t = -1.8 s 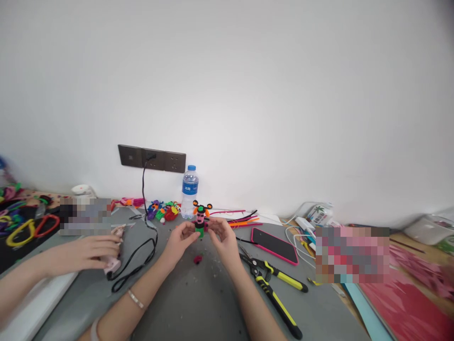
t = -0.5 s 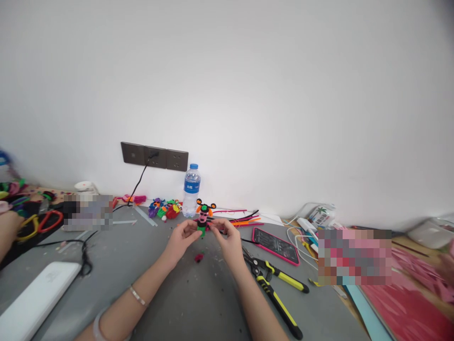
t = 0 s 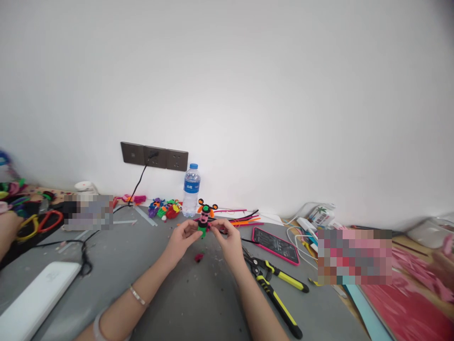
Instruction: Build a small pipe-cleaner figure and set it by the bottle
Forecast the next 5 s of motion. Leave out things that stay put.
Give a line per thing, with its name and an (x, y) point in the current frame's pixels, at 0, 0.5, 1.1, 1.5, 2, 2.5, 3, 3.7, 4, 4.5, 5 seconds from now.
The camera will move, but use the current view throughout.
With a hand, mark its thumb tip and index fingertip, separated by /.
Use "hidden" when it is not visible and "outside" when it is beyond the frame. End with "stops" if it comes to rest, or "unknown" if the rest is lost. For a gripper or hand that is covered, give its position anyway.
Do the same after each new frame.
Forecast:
multicolored pipe-cleaner figure: (204, 219) (205, 218) (193, 211) (184, 205) (182, 203) (196, 213) (200, 218) (200, 221) (202, 221) stops
left hand: (203, 232)/(199, 230) (203, 232)/(199, 229) (194, 223)/(191, 223) (187, 218)/(183, 217) (185, 217)/(180, 215) (198, 226)/(194, 223) (202, 232)/(198, 228) (202, 231)/(201, 226) (203, 232)/(202, 227) (203, 232)/(202, 228) (205, 234)/(201, 232)
right hand: (213, 227)/(211, 226) (212, 227)/(211, 228) (219, 222)/(217, 224) (245, 216)/(246, 218) (250, 216)/(249, 233) (216, 227)/(215, 227) (214, 229)/(213, 230) (210, 233)/(208, 235) stops

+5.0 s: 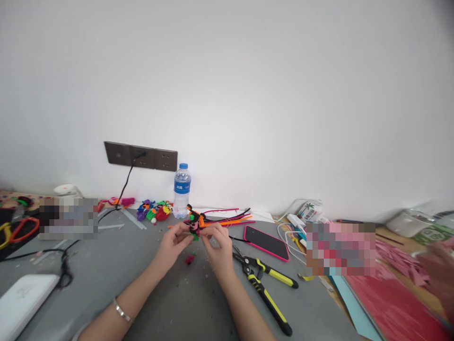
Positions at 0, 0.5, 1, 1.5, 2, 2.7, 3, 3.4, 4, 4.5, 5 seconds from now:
multicolored pipe-cleaner figure: (194, 223) (193, 224) (193, 224) (193, 224) (194, 223) (186, 223) (189, 227) (193, 232) (194, 237) stops
left hand: (195, 236)/(191, 235) (195, 237)/(190, 236) (195, 237)/(190, 236) (194, 237)/(190, 236) (193, 236)/(191, 234) (181, 230)/(182, 223) (183, 233)/(185, 227) (185, 238)/(188, 233) (183, 239)/(183, 244) (187, 258)/(193, 262) (186, 259)/(193, 261)
right hand: (203, 234)/(200, 237) (203, 234)/(200, 238) (203, 234)/(200, 238) (203, 234)/(200, 238) (203, 233)/(200, 237) (192, 263)/(188, 262) (193, 261)/(188, 258) (193, 263)/(191, 259) (214, 231)/(216, 245) (215, 231)/(217, 244) (212, 233)/(213, 246)

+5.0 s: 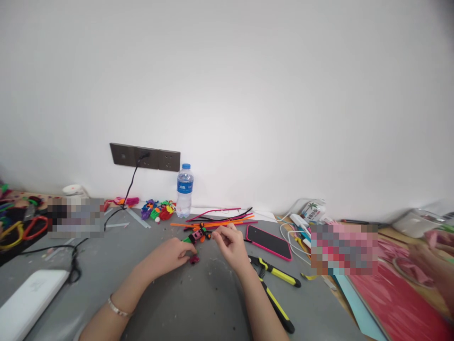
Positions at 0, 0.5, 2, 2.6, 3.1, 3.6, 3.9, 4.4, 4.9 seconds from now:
small magenta pipe-cleaner piece: (194, 260) (195, 260) (197, 239) (198, 239) (197, 237) (193, 230) (194, 229) (192, 229) (180, 216)
left hand: (189, 256)/(196, 259) (189, 260)/(197, 263) (196, 241)/(192, 246) (198, 241)/(192, 245) (197, 237)/(190, 242) (194, 232)/(187, 237) (195, 231)/(187, 237) (193, 229)/(187, 235) (179, 218)/(175, 224)
right hand: (214, 232)/(215, 244) (214, 232)/(214, 245) (198, 242)/(199, 241) (201, 239)/(201, 241) (202, 237)/(202, 241) (211, 230)/(212, 237) (217, 225)/(217, 240) (210, 228)/(210, 231) (242, 216)/(240, 223)

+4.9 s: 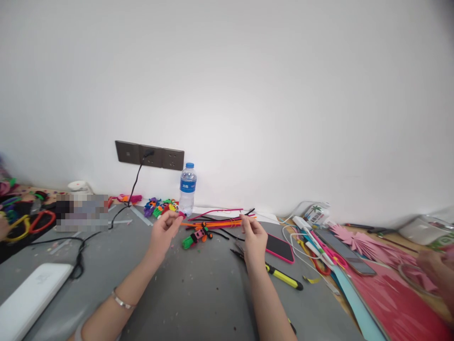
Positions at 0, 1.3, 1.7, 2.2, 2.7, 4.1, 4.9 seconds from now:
small magenta pipe-cleaner piece: (182, 215) (201, 236) (201, 237) (195, 243) (200, 235) (200, 247) (202, 257)
left hand: (182, 217)/(178, 223) (203, 235)/(199, 240) (202, 235)/(199, 242) (188, 220)/(181, 233) (183, 217)/(178, 230) (192, 232)/(190, 237) (187, 239)/(184, 242)
right hand: (244, 216)/(242, 224) (200, 240)/(200, 235) (201, 241)/(198, 235) (194, 248)/(193, 239) (201, 240)/(200, 232) (201, 252)/(199, 243) (213, 233)/(211, 230)

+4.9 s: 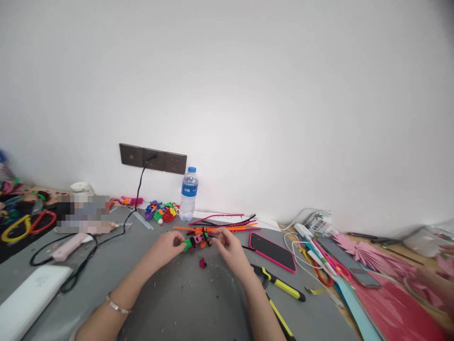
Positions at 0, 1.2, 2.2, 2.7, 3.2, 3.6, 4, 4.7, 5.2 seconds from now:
multicolored pipe-cleaner figure: (198, 239) (182, 206) (184, 208) (188, 212) (190, 209) (192, 208) (191, 208) (194, 211) (196, 214)
pink hot glue gun: (79, 238) (79, 238) (90, 230) (93, 224) (196, 224) (217, 232) (220, 231) (218, 235) (217, 237)
left hand: (188, 244)/(184, 247) (184, 223)/(181, 220) (185, 225)/(184, 220) (189, 228)/(187, 225) unknown
right hand: (214, 239)/(213, 236) (85, 269)/(68, 255) (54, 256)/(59, 251) (83, 241)/(93, 230) (193, 237)/(184, 236) (221, 234)/(207, 241) (222, 239)/(216, 234) (216, 241)/(220, 229) (216, 240)/(218, 227)

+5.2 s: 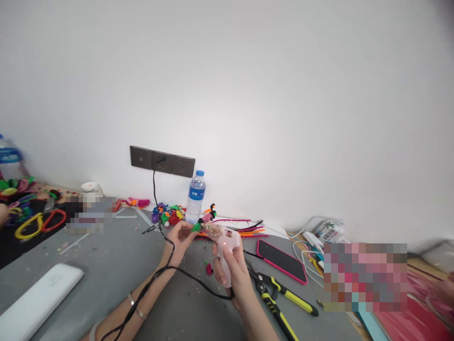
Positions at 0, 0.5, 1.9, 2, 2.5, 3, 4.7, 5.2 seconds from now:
multicolored pipe-cleaner figure: (205, 219) (205, 219) (206, 219) (206, 219) (206, 219) (205, 218) (209, 224) (216, 231)
pink hot glue gun: (226, 242) (224, 243) (224, 243) (224, 244) (228, 242) (224, 244) (100, 246) (101, 258)
left hand: (197, 232)/(192, 230) (198, 232)/(192, 230) (197, 232)/(192, 231) (197, 232)/(192, 231) (196, 232)/(192, 231) (197, 232)/(192, 231) (200, 235)/(195, 234) (206, 241)/(201, 241)
right hand: (226, 246)/(227, 233) (224, 244)/(224, 232) (223, 246)/(221, 238) (224, 246)/(221, 237) (227, 245)/(227, 235) (222, 247)/(221, 240) (105, 274)/(122, 215) (93, 283)/(107, 247)

